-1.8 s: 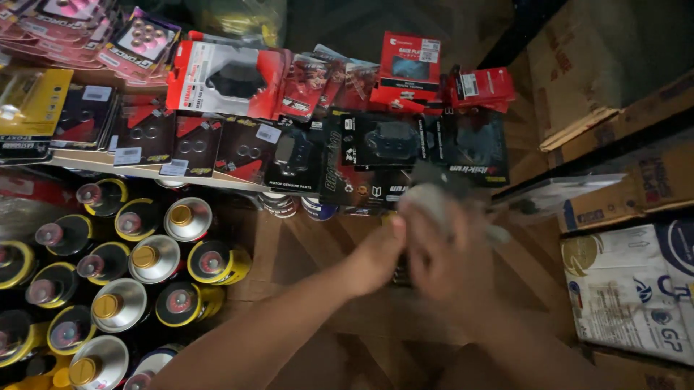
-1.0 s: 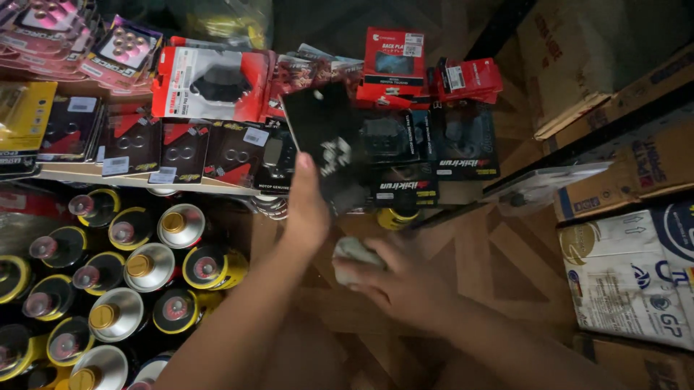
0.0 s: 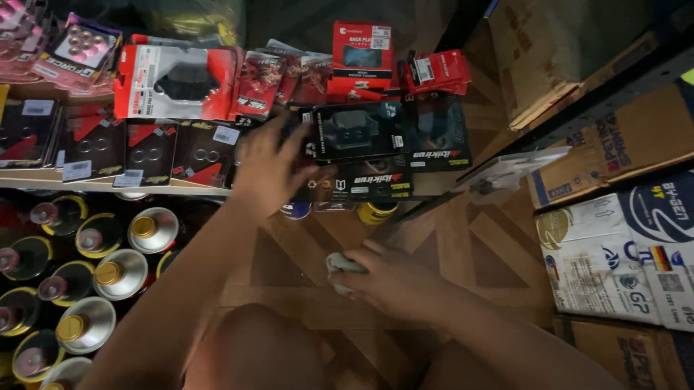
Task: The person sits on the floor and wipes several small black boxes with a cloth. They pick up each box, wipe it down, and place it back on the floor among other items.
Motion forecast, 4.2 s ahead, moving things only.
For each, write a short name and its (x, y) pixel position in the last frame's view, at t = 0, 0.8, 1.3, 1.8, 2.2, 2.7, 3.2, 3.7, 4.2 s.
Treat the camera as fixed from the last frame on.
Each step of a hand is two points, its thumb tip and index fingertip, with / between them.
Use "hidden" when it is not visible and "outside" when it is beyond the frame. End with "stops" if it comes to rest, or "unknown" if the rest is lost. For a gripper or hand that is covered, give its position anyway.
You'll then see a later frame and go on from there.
grey wiping cloth: (343, 271) (338, 268) (363, 276) (455, 205) (425, 190) (410, 191) (395, 200) (427, 206) (382, 222)
small black brake pad pack: (254, 157) (253, 160) (183, 168) (402, 182) (390, 194) (409, 186) (397, 186) (373, 182) (400, 179)
left hand: (314, 174)/(308, 123) (230, 209)/(245, 173) (171, 198)/(177, 184) (400, 286)/(412, 254) (352, 189)/(391, 184) (377, 207)/(409, 199) (353, 208)/(387, 199) (359, 181)/(367, 170) (356, 202)/(394, 183)
right hand: (358, 298)/(334, 278) (336, 277)/(320, 256) (351, 248)/(341, 235) (441, 192)/(431, 178) (417, 199)/(433, 158) (396, 218)/(391, 180) (376, 233)/(356, 209) (441, 191)/(451, 153) (373, 246)/(385, 198)

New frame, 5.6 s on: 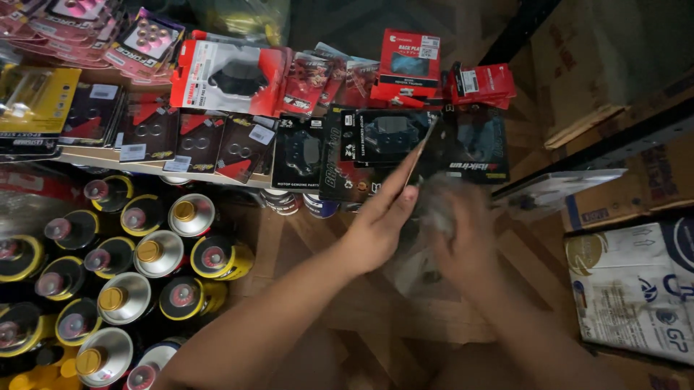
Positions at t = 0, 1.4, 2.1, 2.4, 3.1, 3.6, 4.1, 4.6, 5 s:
grey wiping cloth: (432, 222) (380, 266) (376, 269) (374, 270) (430, 222) (387, 220) (419, 290) (377, 266) (393, 233)
small black brake pad pack: (432, 163) (390, 135) stops
small black brake pad pack: (299, 153) (299, 153) (288, 172) (281, 205) (326, 215) (380, 228) (381, 211) (376, 212) (378, 217)
left hand: (415, 191)/(424, 152) (297, 190)/(286, 152) (271, 217)/(298, 191) (268, 246)/(294, 210) (287, 233)/(295, 226) (355, 229)/(393, 224) (333, 196)/(339, 184) (343, 207)/(388, 209) (374, 228)/(393, 205)
right hand: (432, 218)/(438, 187) (390, 291)/(364, 260) (391, 295)/(362, 264) (388, 295)/(360, 265) (445, 219)/(449, 181) (390, 253)/(378, 213) (426, 222)/(429, 188) (367, 248)/(364, 202) (388, 234)/(394, 185)

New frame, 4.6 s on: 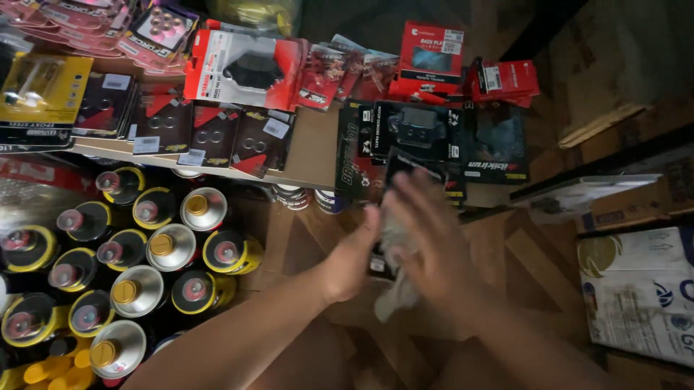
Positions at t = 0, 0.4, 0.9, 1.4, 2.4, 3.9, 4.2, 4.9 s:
grey wiping cloth: (398, 265) (415, 233) (462, 219) (432, 259) (369, 292) (391, 314) (407, 312) (424, 324)
small black brake pad pack: (399, 211) (401, 217) (436, 265) (411, 211) (303, 191) (273, 128) stops
black and red washer pack: (260, 142) (260, 142) (260, 142) (260, 142) (259, 131) (244, 137) stops
left hand: (362, 203)/(406, 205) (394, 226)/(413, 202) (420, 284)/(431, 244) (381, 235)/(387, 215) (299, 154)/(301, 129) (302, 181)/(299, 156) (298, 174)/(294, 150) (243, 125)/(256, 86)
right hand: (387, 246)/(386, 200) (410, 233)/(418, 182) (461, 204)/(465, 168) (426, 235)/(428, 217) (357, 232)/(350, 229) (367, 263)/(369, 266) (382, 271)/(377, 271) (397, 284)/(392, 283)

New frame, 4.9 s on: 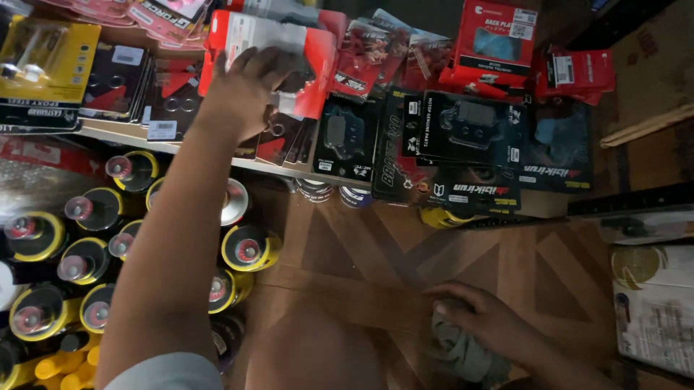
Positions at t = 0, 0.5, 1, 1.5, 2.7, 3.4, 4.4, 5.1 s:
grey wiping cloth: (464, 347) (462, 342) (457, 342) (457, 338) (450, 339) (448, 337) (445, 340) (440, 336)
small black brake pad pack: hidden hidden hidden hidden (463, 132) (463, 132) (462, 135) (335, 148)
small black brake pad pack: (466, 128) (466, 128) (466, 128) (457, 136) (340, 147) (348, 139) (337, 136) hidden
red and white brake pad pack: (271, 63) (277, 39) stops
left hand: (268, 114)/(285, 71) (273, 75)/(283, 55) (392, 132)/(398, 94) (442, 172)/(457, 111) (320, 195)/(336, 173) (352, 182)/(355, 138) (444, 168)/(458, 115) (342, 184)/(298, 158)
right hand: (436, 302)/(426, 297) (435, 301)/(424, 294) (430, 307)/(418, 294) (432, 313)/(419, 297) (422, 315)/(412, 298) (422, 319)/(415, 302) (423, 327)/(413, 300) (418, 328)/(409, 298)

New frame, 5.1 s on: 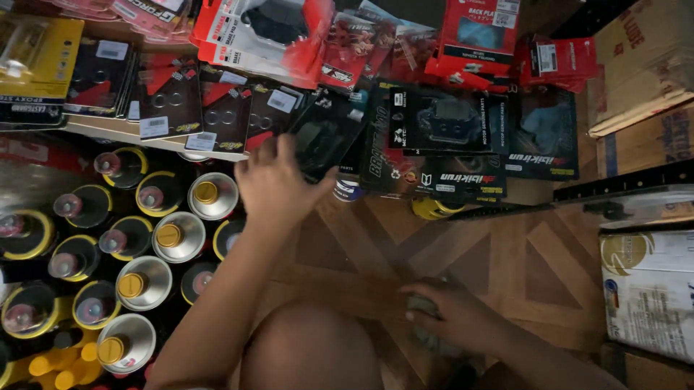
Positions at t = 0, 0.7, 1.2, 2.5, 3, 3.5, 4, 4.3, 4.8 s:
grey wiping cloth: (429, 323) (432, 320) (430, 319) (429, 317) (428, 313) (425, 314) (429, 313) (437, 307) (438, 308)
small black brake pad pack: (323, 135) (337, 133) (337, 130) hidden hidden hidden hidden hidden hidden
small black brake pad pack: (447, 119) (447, 119) (447, 119) (407, 113) (340, 132) (345, 130) (332, 116) (332, 116) hidden
small black brake pad pack: hidden hidden hidden (468, 121) (468, 121) (468, 121) (468, 121) (471, 126) (377, 114)
left hand: (331, 172)/(286, 145) (342, 192)/(317, 139) (341, 182)/(321, 154) (402, 156)/(398, 98) (357, 170)/(317, 128) (344, 185)/(330, 138) (419, 163)/(420, 113) (436, 162)/(455, 102) (369, 169)/(341, 105)
right hand: (408, 315)/(399, 287) (412, 317)/(401, 286) (409, 319)/(399, 288) (412, 325)/(402, 292) (408, 330)/(396, 298) (408, 328)/(396, 297) (411, 331)/(407, 311) (417, 334)/(413, 316) (417, 332)/(420, 320)

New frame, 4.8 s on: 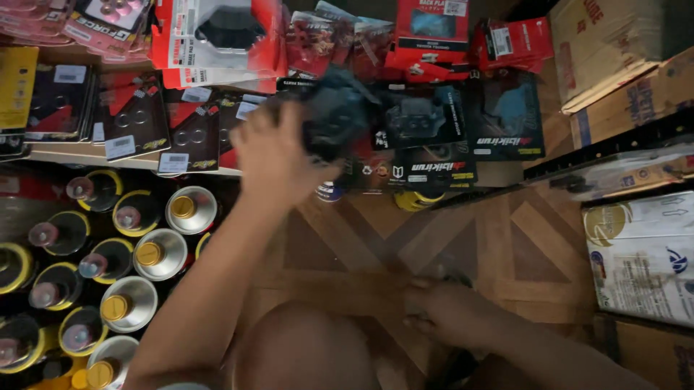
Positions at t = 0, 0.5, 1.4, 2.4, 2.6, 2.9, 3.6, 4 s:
grey wiping cloth: (428, 298) (418, 300) (429, 296) (443, 296) (439, 294) (434, 289) (422, 288) (403, 305)
small black brake pad pack: (334, 114) (300, 114) (304, 117) (313, 109) (313, 109) hidden hidden hidden
small black brake pad pack: (421, 118) (421, 118) (421, 118) (422, 121) (368, 106) (313, 106) (298, 112) (297, 112)
left hand: (341, 169)/(303, 109) (331, 145)/(272, 106) (315, 140)/(292, 100) (404, 160)/(406, 87) (364, 151)/(324, 91) (330, 139)/(274, 88) (300, 133)/(252, 109) (186, 167)/(147, 177)
right hand: (409, 324)/(412, 311) (404, 328)/(397, 306) (408, 330)/(405, 312) (415, 332)/(418, 322) (414, 331)/(416, 318) (412, 332)/(410, 317) (414, 313)/(413, 308) (385, 313)/(371, 291)

